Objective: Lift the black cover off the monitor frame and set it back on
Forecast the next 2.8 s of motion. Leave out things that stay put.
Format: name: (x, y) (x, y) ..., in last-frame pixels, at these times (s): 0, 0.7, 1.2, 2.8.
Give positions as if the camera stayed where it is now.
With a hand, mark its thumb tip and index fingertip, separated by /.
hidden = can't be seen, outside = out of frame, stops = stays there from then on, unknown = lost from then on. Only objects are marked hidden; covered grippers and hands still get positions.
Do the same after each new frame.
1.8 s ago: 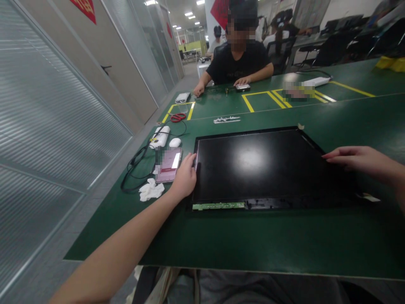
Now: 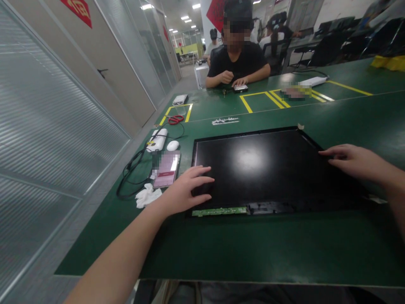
left hand: (209, 197)/(215, 183) (209, 204)/(221, 198) (208, 204)/(218, 196) (192, 175)/(194, 158)

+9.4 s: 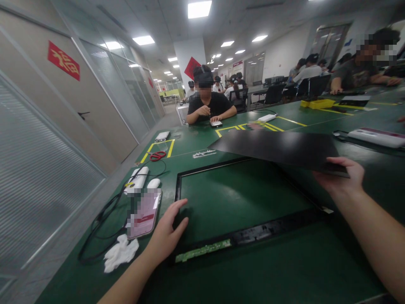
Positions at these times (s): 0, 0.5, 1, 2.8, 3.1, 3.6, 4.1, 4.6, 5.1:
flat black cover panel: hidden (250, 179) (233, 189) (234, 196) stops
left hand: (186, 217)/(188, 202) (170, 202)/(176, 193) (170, 207)/(170, 190) (182, 210)/(181, 191) (182, 212)/(183, 194) stops

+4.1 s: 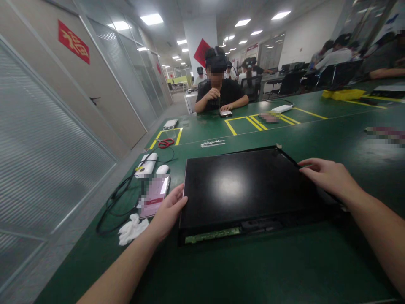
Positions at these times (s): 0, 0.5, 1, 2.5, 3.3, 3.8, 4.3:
left hand: (192, 197)/(193, 183) (192, 197)/(193, 183) (191, 197)/(192, 183) (192, 198)/(188, 183) (194, 204)/(191, 191) (193, 202)/(191, 191) (196, 213)/(200, 197)
right hand: (302, 169)/(299, 168) (301, 169)/(298, 168) (302, 169)/(298, 168) (306, 174)/(297, 171) (310, 177)/(297, 171) stops

